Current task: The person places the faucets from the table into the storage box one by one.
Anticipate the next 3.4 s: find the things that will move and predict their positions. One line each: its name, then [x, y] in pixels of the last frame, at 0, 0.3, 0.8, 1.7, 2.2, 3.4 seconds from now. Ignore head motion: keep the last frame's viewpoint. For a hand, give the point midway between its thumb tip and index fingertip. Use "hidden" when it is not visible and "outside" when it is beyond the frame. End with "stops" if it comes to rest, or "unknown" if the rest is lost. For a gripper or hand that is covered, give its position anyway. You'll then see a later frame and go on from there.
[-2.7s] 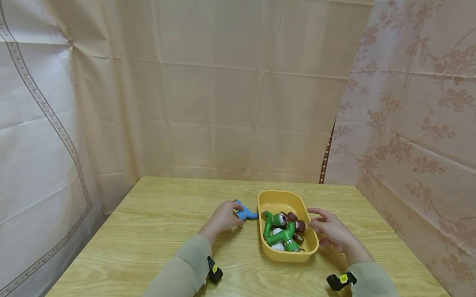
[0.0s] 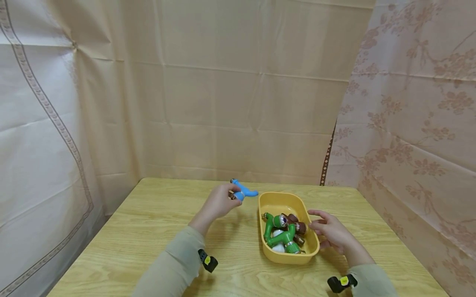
blue plastic faucet: [243, 191] [245, 187] [245, 187] [263, 193] [270, 195] [282, 202]
left hand: [242, 196] [243, 193] [244, 193] [262, 198] [270, 198] [280, 205]

